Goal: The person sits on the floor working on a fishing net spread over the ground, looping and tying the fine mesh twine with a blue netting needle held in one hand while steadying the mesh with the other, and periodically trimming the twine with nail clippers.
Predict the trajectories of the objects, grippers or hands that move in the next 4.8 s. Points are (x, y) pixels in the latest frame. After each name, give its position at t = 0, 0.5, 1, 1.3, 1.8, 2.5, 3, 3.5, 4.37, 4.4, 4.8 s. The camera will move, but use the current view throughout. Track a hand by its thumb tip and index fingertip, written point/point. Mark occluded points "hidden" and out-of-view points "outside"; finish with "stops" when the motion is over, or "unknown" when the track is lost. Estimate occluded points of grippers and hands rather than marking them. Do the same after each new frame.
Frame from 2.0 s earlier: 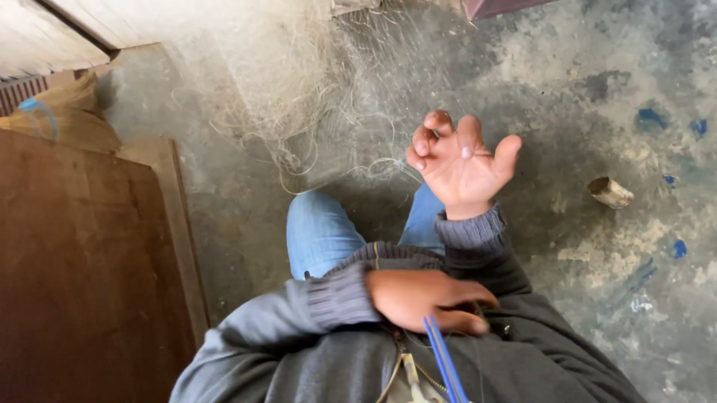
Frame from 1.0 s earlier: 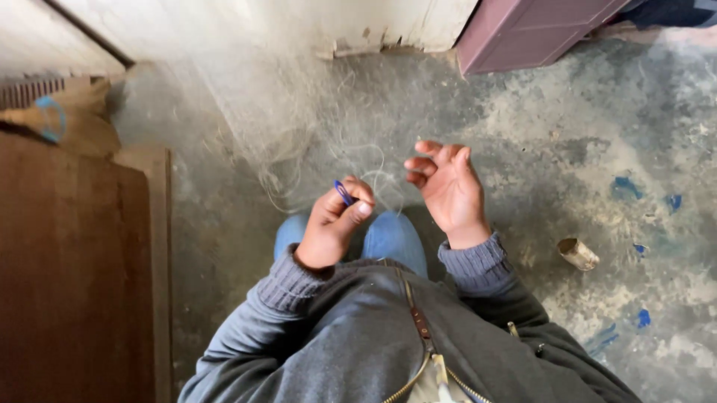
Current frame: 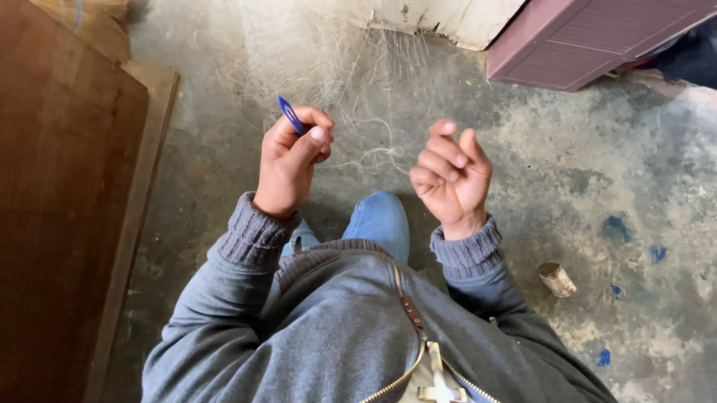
blue netting needle: (295, 121) (381, 124) (385, 118) (383, 126) (375, 130) (373, 129) (363, 120) (380, 130) (383, 64) (380, 72) (323, 112)
translucent white fishing net: (305, 50) (302, 67) (294, 59) (294, 64) (290, 66) (289, 67) (287, 67) (289, 67) (292, 67) (293, 66) (302, 70)
left hand: (324, 131)/(328, 121) (417, 141)/(412, 114) (427, 130)/(423, 134) (426, 136)/(422, 139) (412, 136)/(409, 145) (414, 137)/(412, 144) (404, 124)/(406, 129) (417, 135)/(414, 139) (401, 76)/(424, 59) (399, 82)/(424, 72) (345, 115)/(358, 126)
right hand: (471, 132)/(452, 127) (438, 147)/(429, 145) (470, 145)/(465, 154) (437, 142)/(457, 153) (440, 137)/(455, 153) (426, 142)/(414, 129) (443, 136)/(433, 141) (441, 142)/(460, 146) (484, 152)/(501, 147) (488, 152)/(504, 146) (500, 129)/(510, 122)

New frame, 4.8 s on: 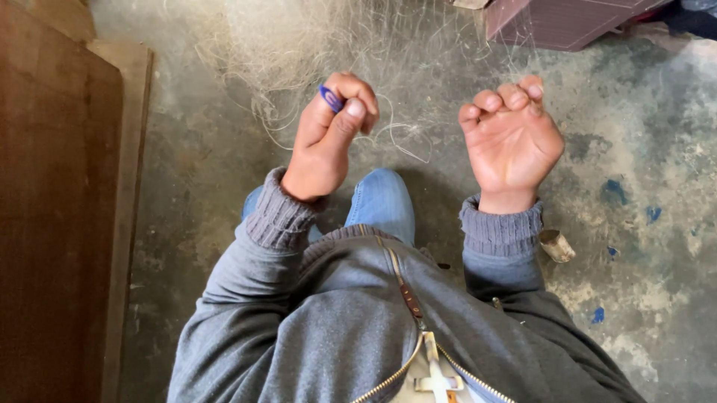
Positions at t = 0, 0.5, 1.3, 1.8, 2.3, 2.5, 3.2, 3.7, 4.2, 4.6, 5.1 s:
blue netting needle: (333, 101) (299, 103) (235, 136) (237, 130) (230, 114) (199, 104) (165, 121) (155, 130) (178, 125) (187, 121) (169, 135)
translucent white fishing net: (303, 50) (301, 46) (284, 68) (275, 68) (260, 50) (247, 43) (227, 58) (225, 50) (227, 50) (237, 50) (239, 44)
left hand: (359, 104)/(371, 114) (324, 106)/(338, 113) (263, 130)/(279, 133) (259, 122)/(272, 126) (255, 116)/(272, 119) (222, 109)/(237, 114) (192, 121)/(204, 126) (176, 129)/(196, 134) (202, 126)/(225, 131) (217, 125)/(237, 125) (180, 123)/(197, 87)
right hand: (524, 107)/(535, 98) (503, 101)/(513, 91) (398, 101)/(430, 102) (444, 74)/(423, 79) (313, 147)/(335, 104) (327, 128)/(361, 102) (321, 109)/(321, 100) (294, 133)/(277, 134) (331, 99)/(335, 110) (350, 102)/(349, 105) (338, 123)/(335, 128)

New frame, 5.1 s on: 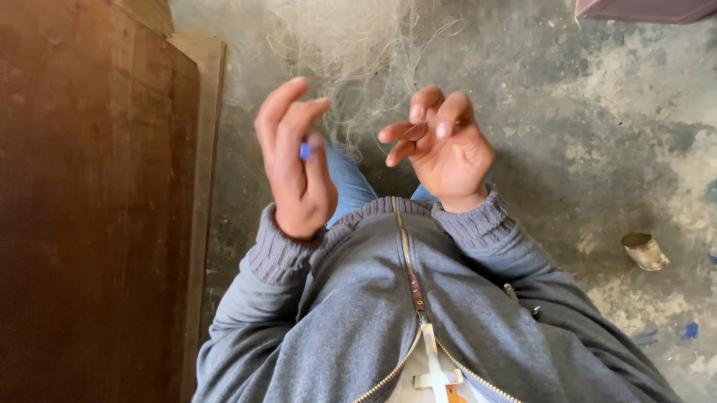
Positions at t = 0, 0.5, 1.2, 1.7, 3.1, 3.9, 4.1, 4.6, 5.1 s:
blue netting needle: (305, 151) (351, 216) (444, 347) stops
metal nail clippers: hidden hidden hidden hidden (510, 250) (411, 157) (408, 159) (406, 159) (399, 157)
translucent white fishing net: (353, 47) (334, 47) (348, 49) (351, 47) (353, 40) (338, 52) stops
left hand: (311, 137)/(324, 98) outside/(478, 385) (545, 307)/(541, 296) (540, 323)/(543, 321) (502, 283)/(531, 234) (426, 183)/(402, 159) (423, 182)/(400, 160) (419, 177)/(397, 160) (412, 173)/(390, 159)
right hand: (450, 129)/(446, 134) (432, 133)/(428, 144) (492, 97)/(483, 108) (492, 106)/(482, 115) (515, 113)/(495, 125) (478, 153)/(457, 157) (475, 151)/(455, 157) (471, 151)/(450, 159) (465, 153)/(448, 161)

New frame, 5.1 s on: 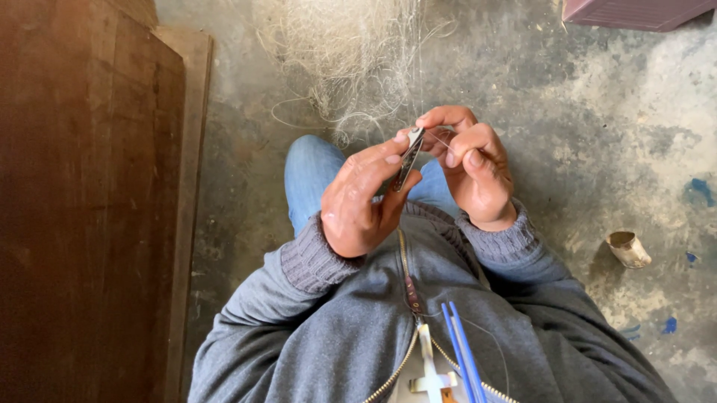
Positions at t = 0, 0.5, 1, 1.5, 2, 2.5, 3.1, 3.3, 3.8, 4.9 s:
metal nail clippers: (408, 158) (405, 159) (415, 183) hidden hidden hidden hidden hidden hidden hidden
translucent white fishing net: (342, 50) (340, 51) (341, 49) (336, 48) (343, 28) (351, 6) outside outside outside (337, 7)
left hand: (420, 174)/(399, 159) (418, 173)/(399, 161) (423, 203)/(407, 175) (537, 307)/(539, 271) (529, 314)/(499, 320) (292, 66)/(302, 40) (274, 125)/(280, 121) (303, 112)/(309, 107) (347, 77)/(357, 75) (273, 77)/(281, 74)
right hand: (471, 155)/(453, 162) (468, 156)/(450, 164) (481, 145)/(460, 146) (434, 47)/(426, 54) (386, 69)/(378, 81) (329, 102)/(312, 105) (341, 52)/(330, 1) (420, 23)/outside (562, 51)/(520, 29) (434, 110)/(426, 101)

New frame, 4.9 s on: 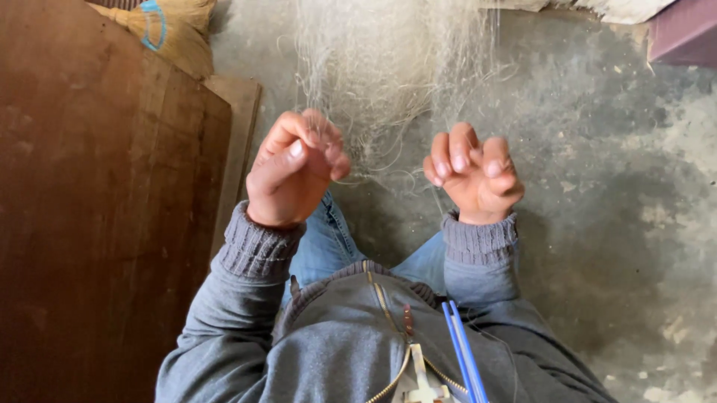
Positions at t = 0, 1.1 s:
translucent white fishing net: (387, 67) (287, 91)
left hand: (303, 149)/(314, 145) (311, 176)/(316, 173)
right hand: (507, 187)/(495, 175) (422, 221)/(388, 189)

